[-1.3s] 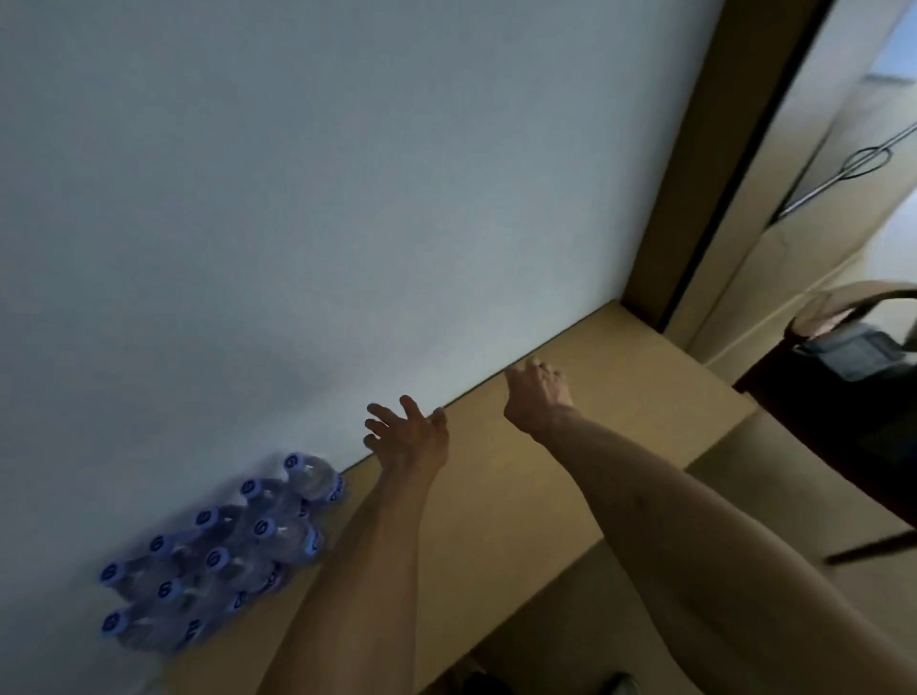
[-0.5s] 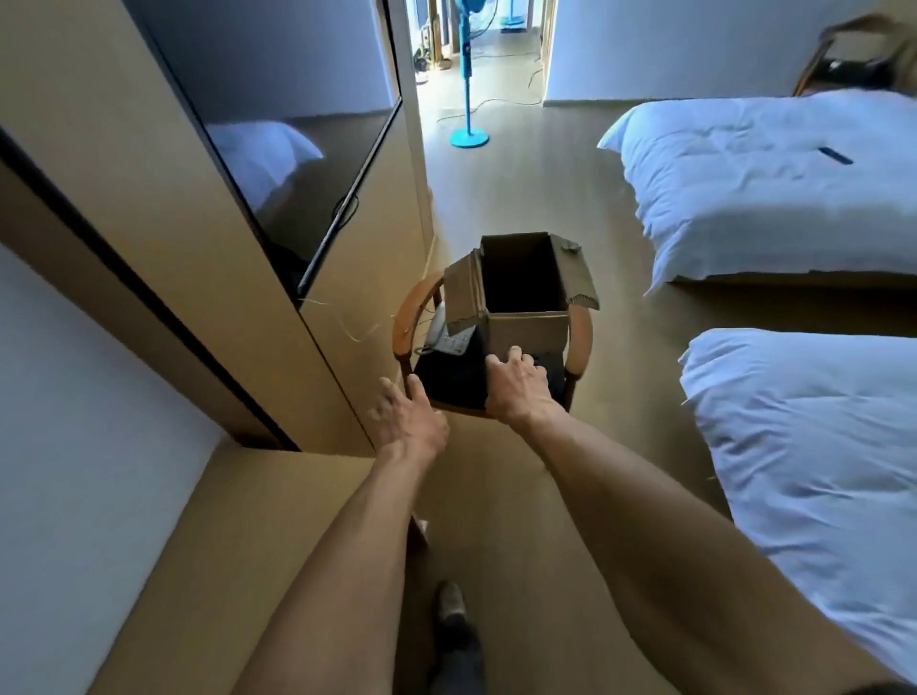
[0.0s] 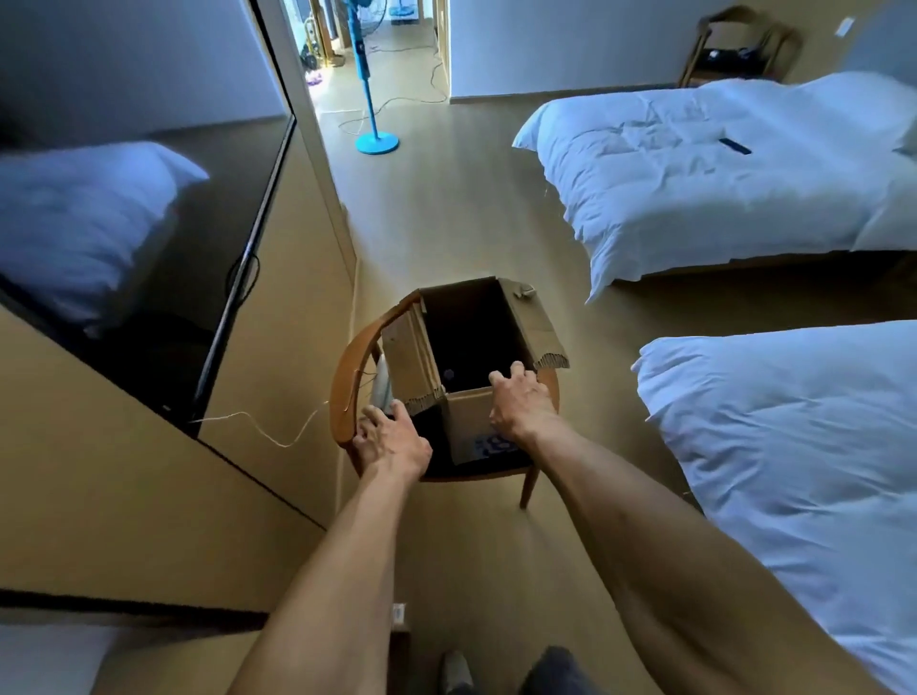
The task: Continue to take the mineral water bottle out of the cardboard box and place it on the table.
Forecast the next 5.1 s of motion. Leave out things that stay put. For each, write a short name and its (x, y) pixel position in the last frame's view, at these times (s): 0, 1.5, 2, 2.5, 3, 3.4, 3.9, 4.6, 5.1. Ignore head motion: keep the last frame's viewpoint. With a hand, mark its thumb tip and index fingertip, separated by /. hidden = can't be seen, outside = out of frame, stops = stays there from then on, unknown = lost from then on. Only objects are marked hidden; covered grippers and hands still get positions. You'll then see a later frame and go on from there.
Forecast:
clear water bottle with blue cap: hidden hidden hidden hidden hidden hidden hidden (469, 308) (472, 218)
left hand: (413, 439)/(390, 399) (446, 367)/(431, 331) (447, 371)/(431, 334) (444, 368)/(431, 333) (443, 365)/(432, 332) (444, 364)/(432, 332) (442, 366)/(431, 334) (443, 322)/(436, 316) (427, 258)/(419, 243)
right hand: (499, 405)/(497, 381) (461, 379)/(463, 378) (492, 382)/(493, 378) (491, 395)/(495, 401) (490, 387)/(491, 385) (489, 383)/(494, 383) (485, 361)/(483, 364) (469, 302)/(465, 303) (468, 181)/(464, 190)

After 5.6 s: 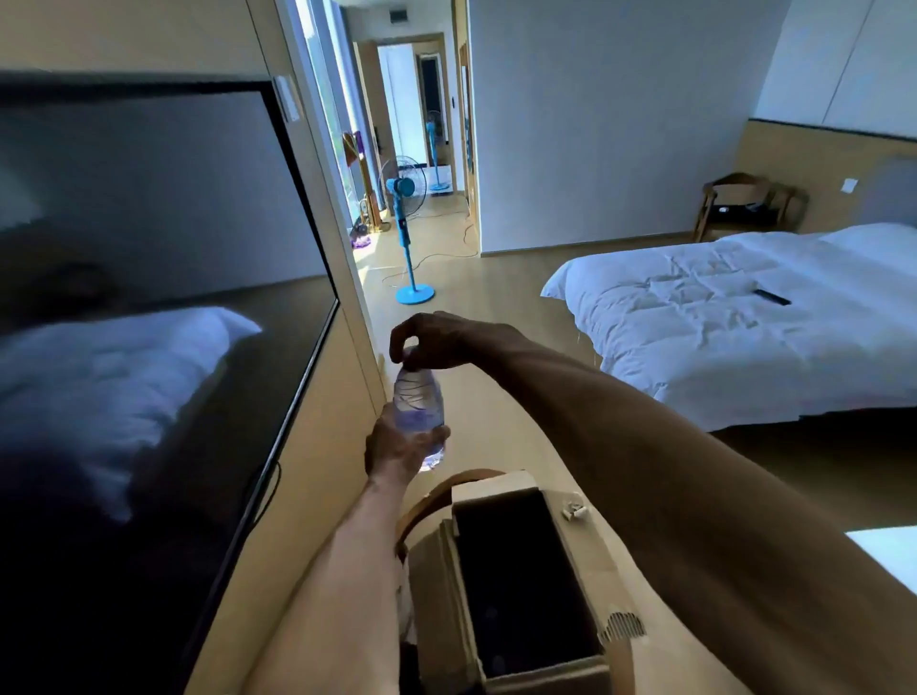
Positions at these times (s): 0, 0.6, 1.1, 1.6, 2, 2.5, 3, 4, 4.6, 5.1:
clear water bottle with blue cap: (418, 408) (333, 562) outside hidden hidden hidden hidden hidden hidden hidden
left hand: (448, 429)/(410, 409) (293, 621)/(311, 602) outside unknown
right hand: (408, 364)/(406, 346) (271, 476)/(289, 498) unknown

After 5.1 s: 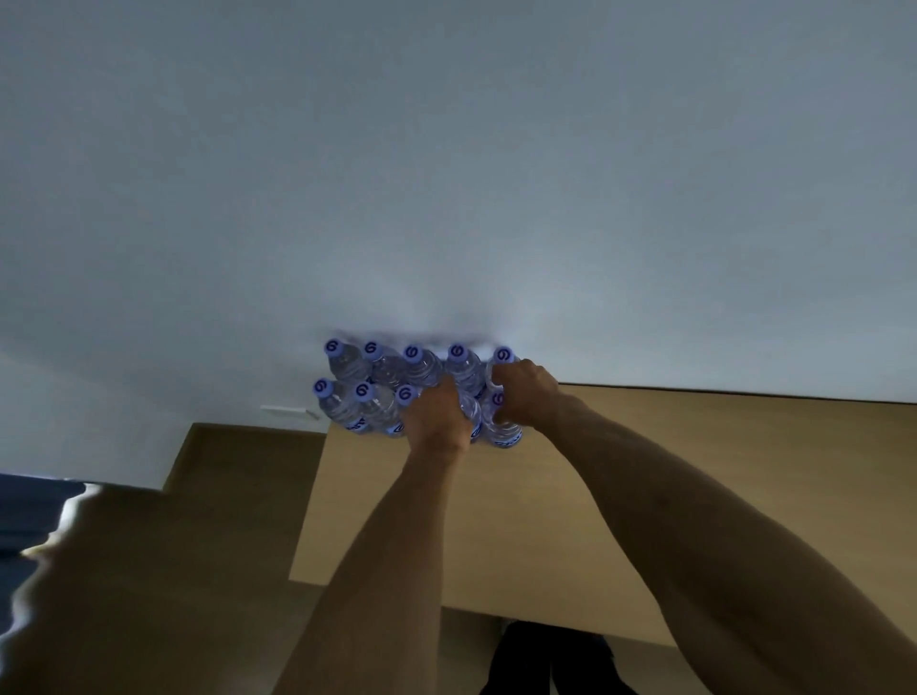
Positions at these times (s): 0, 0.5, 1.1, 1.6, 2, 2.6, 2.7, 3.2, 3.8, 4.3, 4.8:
left hand: (456, 403)/(452, 394) (481, 361)/(447, 324) (662, 417)/(659, 355) outside outside outside outside outside outside outside outside
right hand: (497, 414)/(494, 386) (550, 371)/(552, 334) (799, 439)/(813, 387) outside unknown

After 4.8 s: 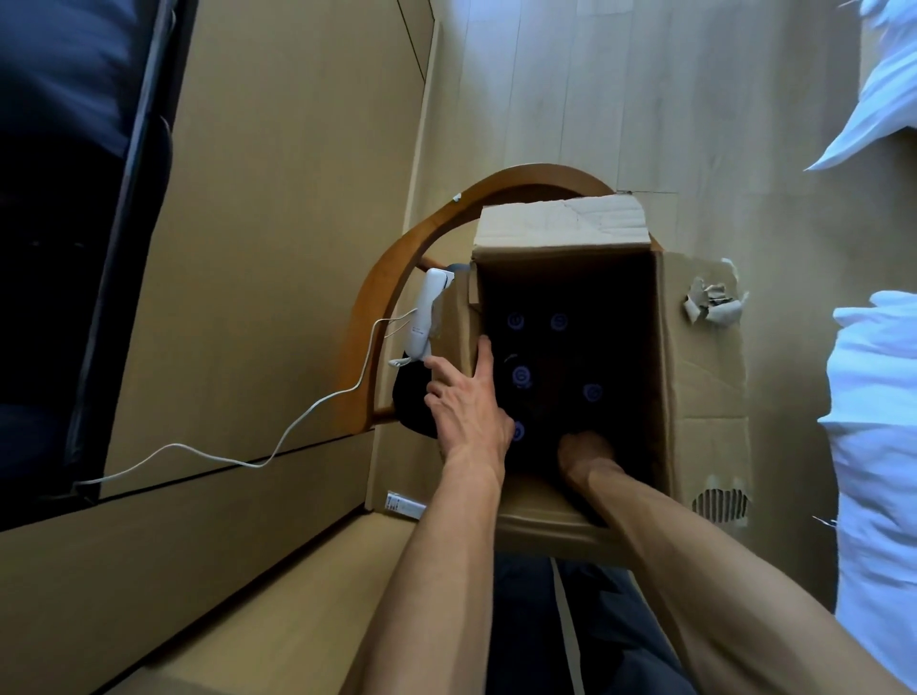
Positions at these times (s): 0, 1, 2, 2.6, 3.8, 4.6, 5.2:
left hand: (492, 410)/(480, 335) (280, 446)/(266, 423) unknown
right hand: (569, 447)/(568, 445) (419, 410)/(432, 399) unknown

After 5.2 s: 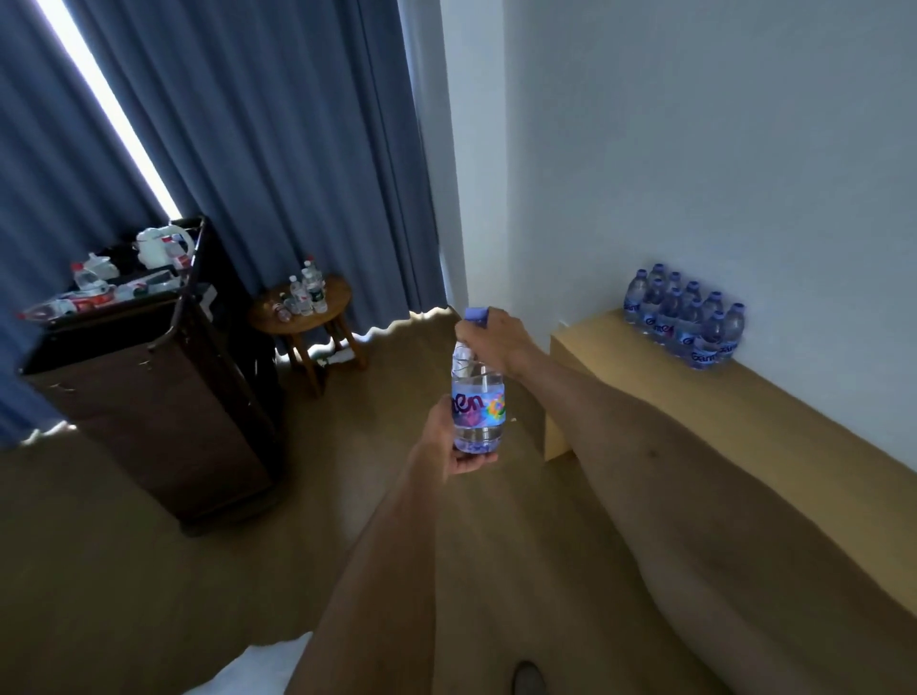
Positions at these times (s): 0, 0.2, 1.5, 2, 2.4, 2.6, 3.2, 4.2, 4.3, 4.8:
clear water bottle with blue cap: (477, 387) (452, 356) (540, 249) (618, 248) (677, 256) (712, 266) (759, 289) (750, 317) stops
left hand: (458, 398)/(488, 419) (433, 368)/(462, 384) (526, 257)/(536, 276) (604, 253)/(609, 272) (661, 259)/(662, 282) (696, 268)/(694, 291) (740, 296)/(735, 310) (722, 304)/(726, 304) stops
right hand: (459, 324)/(460, 318) (436, 302)/(440, 313) (539, 209)/(543, 215) (632, 212)/(633, 224) (700, 221)/(705, 233) (743, 230)/(748, 241) (790, 256)/(801, 267) (762, 312)/(764, 315) stops

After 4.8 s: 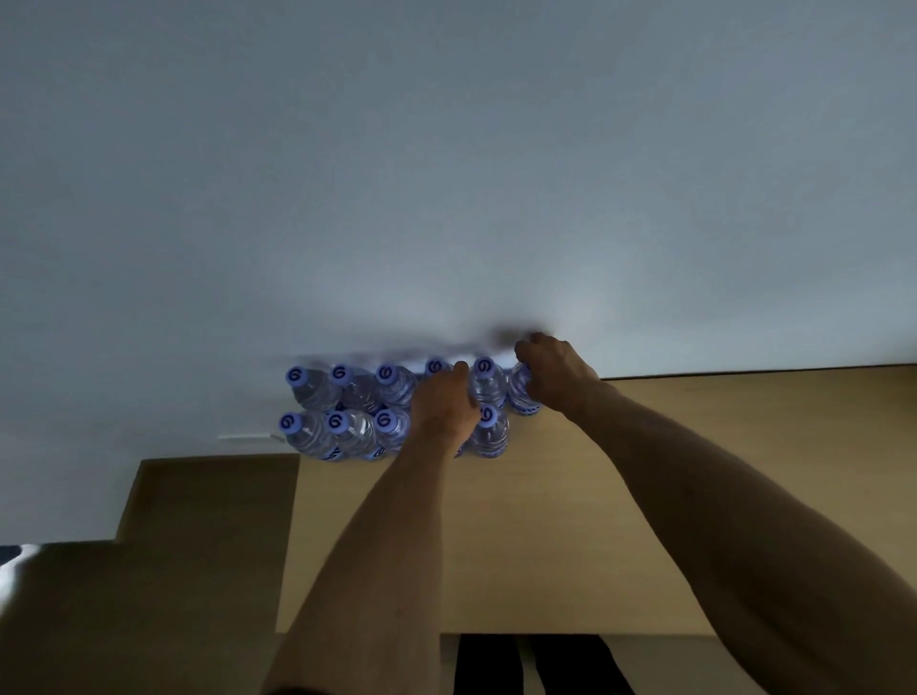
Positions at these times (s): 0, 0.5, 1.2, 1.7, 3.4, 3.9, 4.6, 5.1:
left hand: (467, 392)/(464, 379) (470, 387)/(469, 389) (461, 392)/(440, 375) (434, 430)/(441, 390) (435, 412)/(436, 412) (436, 412)/(442, 408) (375, 440)/(380, 391) (367, 426)/(373, 394)
right hand: (535, 373)/(528, 359) (532, 376)/(530, 357) (531, 391)/(523, 362) (527, 388)/(515, 359) (483, 415)/(490, 405) (475, 414)/(479, 408) (417, 434)/(400, 400) (411, 427)/(405, 409)

